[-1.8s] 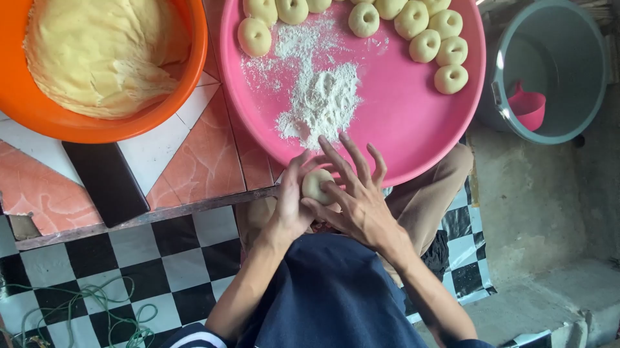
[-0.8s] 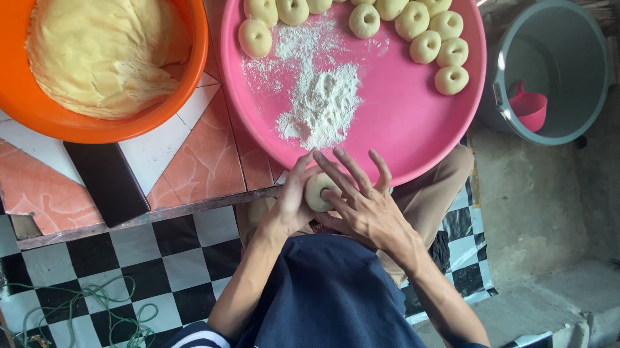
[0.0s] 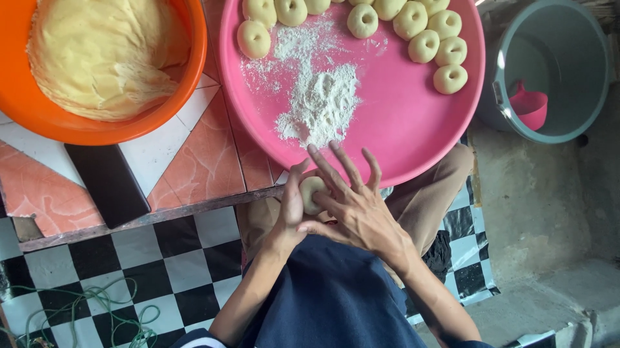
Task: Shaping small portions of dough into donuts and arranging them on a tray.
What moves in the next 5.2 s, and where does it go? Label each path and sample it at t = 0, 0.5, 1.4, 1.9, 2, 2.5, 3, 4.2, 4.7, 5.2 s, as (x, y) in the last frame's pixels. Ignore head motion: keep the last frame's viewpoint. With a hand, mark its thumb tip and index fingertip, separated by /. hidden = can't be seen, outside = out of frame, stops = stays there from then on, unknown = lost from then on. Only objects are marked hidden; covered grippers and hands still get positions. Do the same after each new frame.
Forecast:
small dough ring: (312, 195) (320, 198) (314, 204) (324, 190) (316, 194) stops
left hand: (305, 163)/(326, 187) (308, 154)/(338, 184) (302, 158)/(328, 192) (305, 159)/(339, 176) (305, 159)/(332, 179) (308, 160)/(333, 193) (306, 158)/(327, 189) (306, 161)/(332, 182) (309, 156)/(337, 183) (301, 158)/(331, 178)
right hand: (297, 228)/(320, 202) (302, 218)/(323, 204) (308, 230)/(322, 214) (308, 205)/(330, 191) (305, 210)/(324, 200) (301, 224)/(325, 210) (299, 228)/(324, 211) (299, 223)/(322, 208) (299, 221)/(324, 206) (324, 223)/(329, 199)

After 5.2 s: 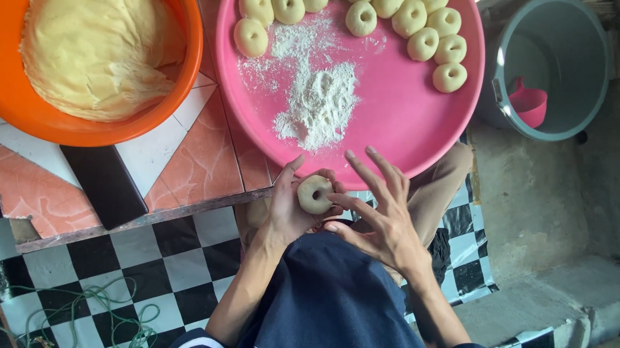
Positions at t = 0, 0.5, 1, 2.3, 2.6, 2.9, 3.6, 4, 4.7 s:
small dough ring: (315, 194) (321, 198) (316, 201) (321, 188) (313, 194) (313, 196) (291, 185) (302, 191) (312, 193)
left hand: (301, 157)/(331, 177) (309, 162)/(340, 186) (316, 163)/(333, 193) (301, 156)/(337, 159) (296, 159)/(331, 167) (299, 162)/(330, 185) (266, 152)/(307, 158) (276, 152)/(315, 165) (297, 159)/(325, 175)
right hand: (324, 223)/(330, 198) (302, 225)/(327, 203) (302, 233)/(324, 209) (304, 204)/(327, 195) (312, 213)/(318, 202) (303, 224)/(321, 202) (374, 139)/(360, 131) (340, 137)/(349, 108) (296, 225)/(319, 198)

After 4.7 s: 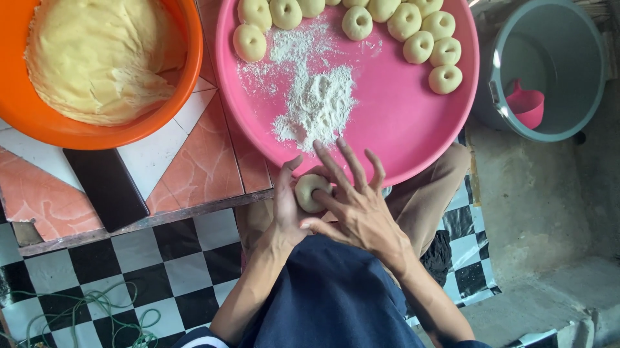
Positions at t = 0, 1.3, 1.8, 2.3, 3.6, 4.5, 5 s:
small dough ring: (312, 193) (316, 199) (315, 201) (315, 201) (321, 205) (315, 195) (314, 200)
left hand: (297, 160)/(325, 176) (288, 165)/(322, 169) (300, 167)/(325, 189) (305, 167)/(327, 192) (321, 178)/(319, 198) (284, 176)/(323, 179) (275, 189)/(324, 189)
right hand: (295, 225)/(318, 199) (350, 205)/(349, 177) (305, 232)/(329, 205) (308, 230)/(324, 205) (301, 238)/(327, 214) (315, 220)/(318, 207) (314, 220)/(316, 211)

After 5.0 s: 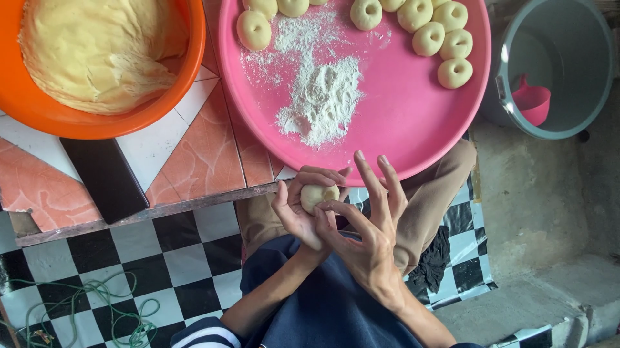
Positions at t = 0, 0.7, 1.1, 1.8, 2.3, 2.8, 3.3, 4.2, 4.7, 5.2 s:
left hand: (279, 185)/(330, 186) (294, 162)/(334, 177) (303, 166)/(340, 177) (299, 163)/(346, 173) (301, 167)/(344, 174) (314, 168)/(343, 179) (303, 178)/(331, 189) (312, 163)/(332, 175) (294, 157)/(320, 169) (298, 154)/(334, 165)
right hand: (318, 218)/(321, 208) (324, 228)/(329, 202) (318, 240)/(316, 210) (338, 225)/(338, 214) (321, 238)/(327, 209) (312, 240)/(325, 209) (308, 233)/(323, 201) (312, 220)/(328, 192) (326, 220)/(326, 184) (327, 223)/(323, 194)

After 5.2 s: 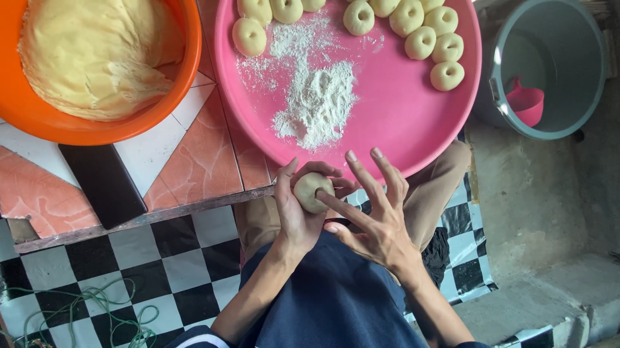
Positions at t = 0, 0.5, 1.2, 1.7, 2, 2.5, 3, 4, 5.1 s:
small dough ring: (314, 192) (315, 195) (314, 198) (332, 168) (318, 191) (323, 196) (322, 197) (322, 197) (316, 201)
left hand: (294, 156)/(330, 166) (295, 159)/(330, 173) (303, 166)/(327, 184) (300, 168)/(321, 151) (288, 163)/(328, 145) (303, 162)/(325, 174) (306, 161)/(326, 179) (312, 160)/(334, 185) (300, 155)/(336, 190)
right hand: (323, 223)/(319, 195) (323, 225)/(316, 203) (298, 233)/(321, 205) (329, 182)/(342, 155) (323, 194)/(327, 170) (311, 235)/(326, 203) (306, 236)/(330, 207) (309, 220)/(333, 204) (347, 233)/(341, 198)

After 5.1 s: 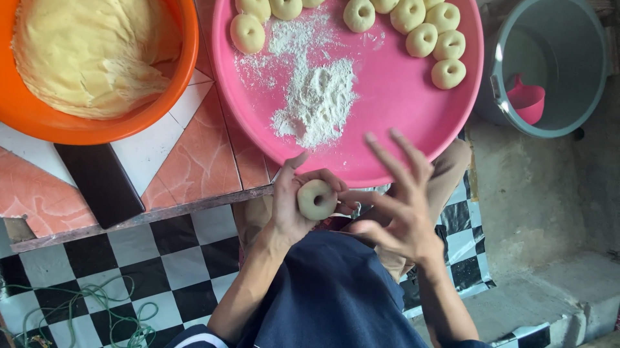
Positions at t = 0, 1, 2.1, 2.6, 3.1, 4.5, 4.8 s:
small dough ring: (317, 199) (314, 198) (395, 80) (390, 42) stops
black smartphone: (98, 182) (98, 182) (98, 182) (98, 182) (98, 182) (70, 183) (108, 181)
left hand: (300, 153)/(337, 187) (288, 161)/(325, 173) (257, 177)/(257, 149) (262, 169)/(252, 142) (264, 169)/(255, 142) (111, 182)/(27, 178) (147, 181)/(56, 182)
right hand: (348, 232)/(342, 196) (352, 210)/(352, 192) (400, 80)/(409, 69) (395, 65)/(410, 51) (404, 55)/(413, 48) (449, 176)/(444, 172) (446, 172)/(439, 166)

